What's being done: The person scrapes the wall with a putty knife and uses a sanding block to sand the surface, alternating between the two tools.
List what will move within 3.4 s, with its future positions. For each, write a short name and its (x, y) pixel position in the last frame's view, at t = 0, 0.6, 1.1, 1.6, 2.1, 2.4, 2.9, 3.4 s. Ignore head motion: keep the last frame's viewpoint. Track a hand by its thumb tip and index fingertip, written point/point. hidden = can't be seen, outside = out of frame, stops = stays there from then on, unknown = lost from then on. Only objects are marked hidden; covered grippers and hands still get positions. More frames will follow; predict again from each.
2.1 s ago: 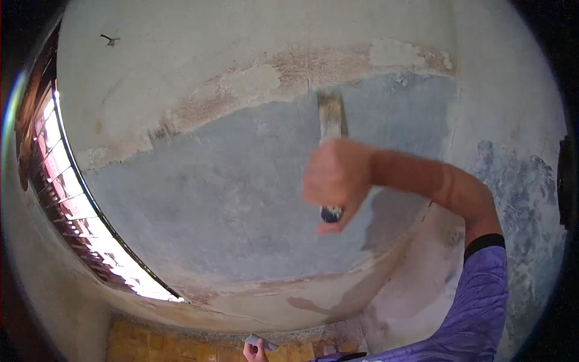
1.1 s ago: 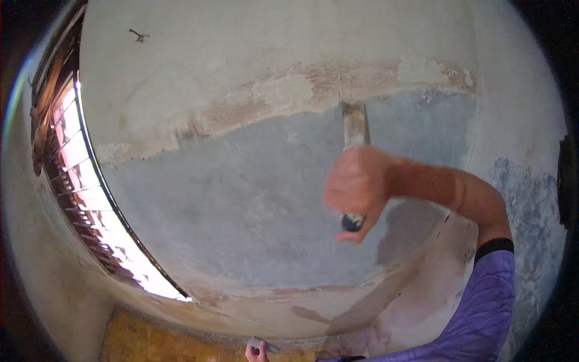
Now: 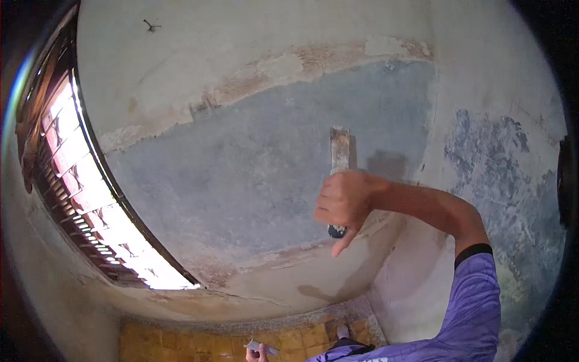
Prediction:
metal putty knife with paint-stained black handle: (340, 165) (345, 181) (354, 130) (350, 108) (340, 96) (344, 211) (337, 319) (368, 308)
folded gray sandpaper (sanding block): (262, 348) (272, 339) (282, 319) (287, 316) (280, 325) (264, 342) (273, 334) (327, 257)
left hand: (262, 344)/(260, 342) (272, 336)/(271, 336) (283, 317)/(276, 312) (286, 312)/(283, 310) (277, 322)/(274, 320) (260, 333)/(263, 334) (271, 327)/(273, 327) (322, 256)/(319, 251)
right hand: (332, 246)/(340, 211) (358, 277)/(349, 236) (365, 212)/(358, 173) (350, 181)/(351, 151) (337, 169)/(342, 138) (350, 289)/(353, 253) (329, 325)/(336, 318) (358, 312)/(363, 311)

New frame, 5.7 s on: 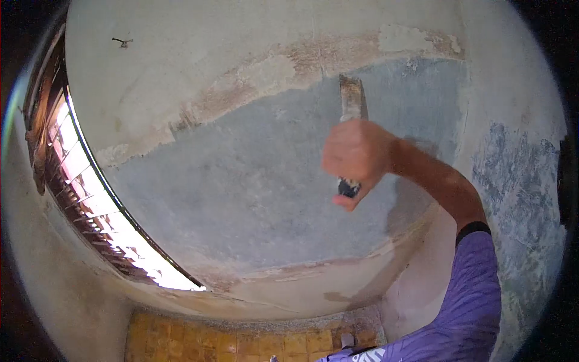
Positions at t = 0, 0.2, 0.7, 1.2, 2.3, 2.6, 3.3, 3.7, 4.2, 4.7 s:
metal putty knife with paint-stained black handle: (351, 115) (347, 117) (357, 156) hidden (370, 328) (386, 290) (383, 205) (372, 127) (346, 104) (366, 166)
folded gray sandpaper (sanding block): (273, 358) (274, 357) (269, 357) hidden (306, 350) (334, 330) (303, 320) (267, 303) (258, 306) (246, 307)
right hand: (336, 215)/(346, 183) (338, 210)/(347, 180) (344, 229)/(354, 193) unknown

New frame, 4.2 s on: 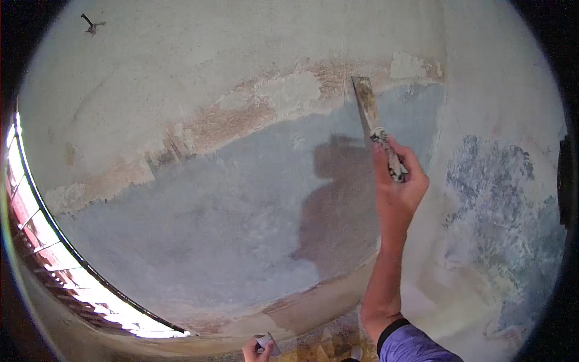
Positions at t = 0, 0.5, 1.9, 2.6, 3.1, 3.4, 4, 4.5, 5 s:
metal putty knife with paint-stained black handle: (377, 133) (395, 193) (380, 141) (386, 159) (393, 158) (395, 163) (389, 157) (392, 166) (375, 278)
folded gray sandpaper (sanding block): (268, 344) (258, 349) (221, 271) (220, 268) (224, 271) (228, 260) (229, 261) (230, 260) (270, 339)
left hand: (269, 343)/(267, 339) (258, 348)/(258, 344) (231, 271)/(219, 270) (228, 267)/(217, 263) (237, 263)/(224, 261) (239, 257)/(228, 255) (238, 259)/(227, 257) (239, 258)/(229, 257) (263, 330)/(258, 330)
right hand: (383, 156)/(393, 147) (397, 214)/(407, 204) (381, 171)/(389, 146) (383, 180)/(394, 155) (392, 176)/(403, 149) (390, 181)/(402, 154) (389, 180)/(397, 151) (391, 183)/(397, 156) (382, 282)/(386, 268)

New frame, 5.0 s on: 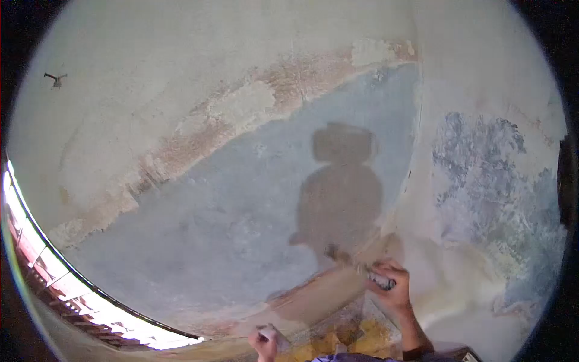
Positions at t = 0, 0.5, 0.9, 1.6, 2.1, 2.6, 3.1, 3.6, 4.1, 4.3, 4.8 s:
metal putty knife with paint-stained black handle: (363, 270) (366, 254) (372, 201) (344, 187) (336, 162) (390, 130) (402, 292) (387, 352) (354, 356) (348, 351) (357, 325)
folded gray sandpaper (sanding block): (274, 336) (271, 348) outside (261, 355) (281, 351) (286, 351) (296, 341) outside outside outside outside
left hand: (266, 328)/(262, 328) (263, 343)/(264, 346) (247, 355)/outside (262, 352)/(264, 359) (275, 345)/(276, 350) (280, 346)/(282, 351) (302, 339)/(297, 335) outside outside outside outside
right hand: (370, 273)/(373, 259) (379, 262)/(370, 262) (387, 223)/(396, 213) (340, 282)/(347, 247) (326, 252)/(337, 216) (351, 201)/(371, 182) (399, 299)/(406, 286) (390, 358)/(391, 358) outside/(361, 356) (349, 359)/(350, 355) (355, 328)/(360, 321)

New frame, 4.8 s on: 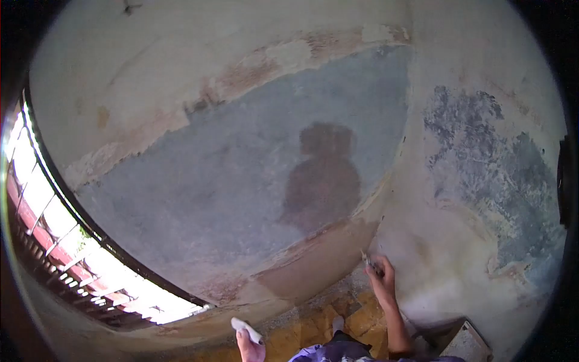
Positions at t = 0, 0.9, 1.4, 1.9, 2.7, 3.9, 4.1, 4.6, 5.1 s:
metal putty knife with paint-stained black handle: (370, 262) (367, 94) (365, 87) (362, 91) (362, 119) (384, 321) (395, 319) (396, 303) (360, 286)
folded gray sandpaper (sanding block): (246, 329) (281, 308) (272, 312) (257, 323) (252, 330) (328, 353) (350, 356) (368, 352) (310, 310)
left hand: (243, 332)/(246, 320) (283, 312)/(279, 307) (272, 314)/(266, 308) (258, 326)/(248, 314) (252, 330)/(245, 322) (335, 358)/(334, 352) (356, 361)/(352, 355) (372, 358)/(367, 352) (315, 316)/(311, 308)
right hand: (369, 265)/(372, 258) (371, 102)/(374, 93) (369, 98)/(374, 90) (367, 102)/(372, 92) (363, 138)/(372, 124) (384, 326)/(383, 324) (396, 324)/(394, 324) (392, 307)/(392, 305) (359, 294)/(364, 292)

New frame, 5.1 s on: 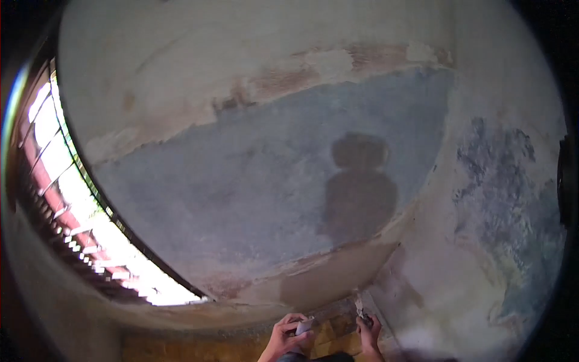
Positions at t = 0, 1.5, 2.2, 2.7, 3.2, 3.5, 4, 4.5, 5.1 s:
metal putty knife with paint-stained black handle: (361, 311) (391, 109) (374, 170) (387, 90) (393, 86) (398, 97) (440, 131) (405, 157) (397, 131)
folded gray sandpaper (sanding block): (305, 327) (301, 297) (278, 299) (258, 298) (259, 300) (263, 296) (273, 296) (286, 297) (291, 299)
left hand: (308, 333)/(307, 325) (305, 296)/(296, 292) (278, 296)/(273, 291) (259, 297)/(251, 291) (256, 297)/(256, 297) (260, 294)/(261, 297) (266, 292)/(269, 298) (282, 293)/(283, 294) (285, 294)/(286, 299)
right hand: (358, 319)/(364, 317) (381, 171)/(387, 142) (370, 237)/(371, 211) (379, 140)/(377, 127) (408, 129)/(395, 117) (441, 148)/(409, 137) (432, 141)/(448, 126) (412, 173)/(422, 171) (401, 144)/(405, 119)

